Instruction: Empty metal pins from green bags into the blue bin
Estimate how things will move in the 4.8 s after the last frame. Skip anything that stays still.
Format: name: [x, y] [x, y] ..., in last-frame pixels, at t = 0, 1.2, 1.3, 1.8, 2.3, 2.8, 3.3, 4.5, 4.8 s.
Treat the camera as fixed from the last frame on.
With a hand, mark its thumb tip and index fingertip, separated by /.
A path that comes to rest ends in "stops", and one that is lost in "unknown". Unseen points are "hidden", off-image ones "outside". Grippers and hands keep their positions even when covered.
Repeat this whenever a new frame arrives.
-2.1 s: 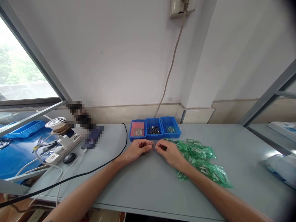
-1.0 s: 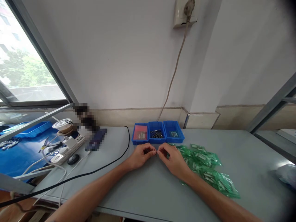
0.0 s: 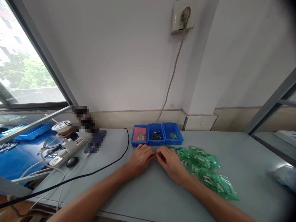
thin silver metal pin: [155, 154] [158, 149] [158, 149] [156, 149] [155, 150] [155, 152] [156, 153] [163, 143] [166, 142]
left hand: [155, 155]/[154, 157] [151, 151]/[156, 147] [151, 151]/[156, 148] [151, 151]/[155, 148] [152, 151]/[156, 149] [153, 151]/[154, 152] [152, 151]/[154, 153] [147, 151]/[149, 150] [146, 155]/[145, 157]
right hand: [158, 154]/[159, 159] [161, 150]/[165, 154] [161, 151]/[165, 153] [159, 152]/[157, 151] [159, 153]/[156, 153] [160, 152]/[155, 154] [160, 154]/[155, 156] [166, 144]/[165, 145] [168, 142]/[166, 144]

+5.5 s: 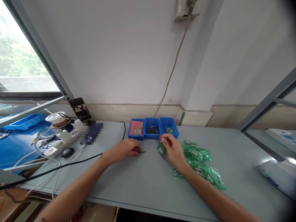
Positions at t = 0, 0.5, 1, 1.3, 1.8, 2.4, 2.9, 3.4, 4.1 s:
thin silver metal pin: [160, 138] [159, 139] [158, 139] [158, 139] [157, 139] [152, 146] [149, 149] [150, 148] [156, 142]
small bunch of dark metal pins: [141, 152] [142, 150] [143, 149] [143, 148] [142, 147] [147, 151] stops
left hand: [140, 155]/[139, 152] [140, 149]/[139, 150] [141, 147]/[140, 149] [140, 146]/[140, 148] [139, 146]/[138, 147] [144, 150]/[144, 151] stops
right hand: [163, 138]/[161, 139] [162, 138]/[160, 140] [161, 139]/[159, 141] [161, 140]/[159, 142] [160, 140]/[158, 143] [155, 146]/[153, 149] [154, 148]/[150, 151] [154, 147]/[150, 150] [158, 144]/[157, 146]

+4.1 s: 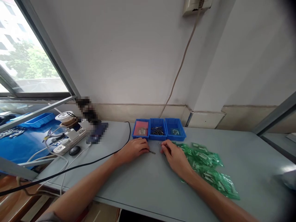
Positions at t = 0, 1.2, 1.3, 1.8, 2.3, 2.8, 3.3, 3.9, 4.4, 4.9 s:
thin silver metal pin: [161, 144] [158, 145] [159, 145] [163, 143] [166, 140] [165, 140] [171, 140] [166, 139] [163, 143] [163, 144]
right hand: [164, 146]/[162, 148] [162, 145]/[160, 148] [163, 145]/[160, 147] [166, 142]/[164, 144] [166, 142]/[166, 146] [166, 142]/[166, 146] [171, 141]/[170, 143] [168, 140]/[165, 142] [165, 143]/[163, 147] [165, 144]/[164, 148]

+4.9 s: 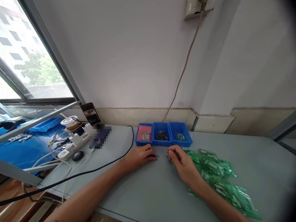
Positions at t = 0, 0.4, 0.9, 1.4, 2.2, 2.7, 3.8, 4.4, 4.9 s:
thin silver metal pin: [167, 150] [164, 152] [169, 141] [167, 140] [167, 147] [167, 153] [165, 152] [168, 144] [169, 146]
small bunch of dark metal pins: [155, 157] [155, 157] [161, 164] [161, 164] [157, 159] stops
left hand: [156, 160]/[154, 156] [155, 160]/[154, 156] [160, 167]/[159, 163] [161, 168]/[160, 163] [157, 161]/[155, 157] [157, 161]/[156, 158] [157, 161]/[156, 158] [157, 161]/[157, 160] [157, 161]/[157, 160]
right hand: [170, 150]/[168, 155] [166, 153]/[167, 156] [170, 143]/[174, 153] [169, 143]/[168, 141] [166, 160]/[169, 167] [167, 149]/[168, 156] [164, 154]/[167, 154] [170, 147]/[168, 149] [169, 146]/[169, 148]

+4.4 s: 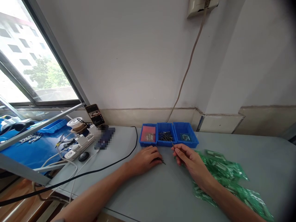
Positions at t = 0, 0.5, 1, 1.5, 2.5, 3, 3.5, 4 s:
thin silver metal pin: [173, 145] [174, 147] [177, 145] [170, 151] [173, 147] [173, 148] [171, 147] [171, 146]

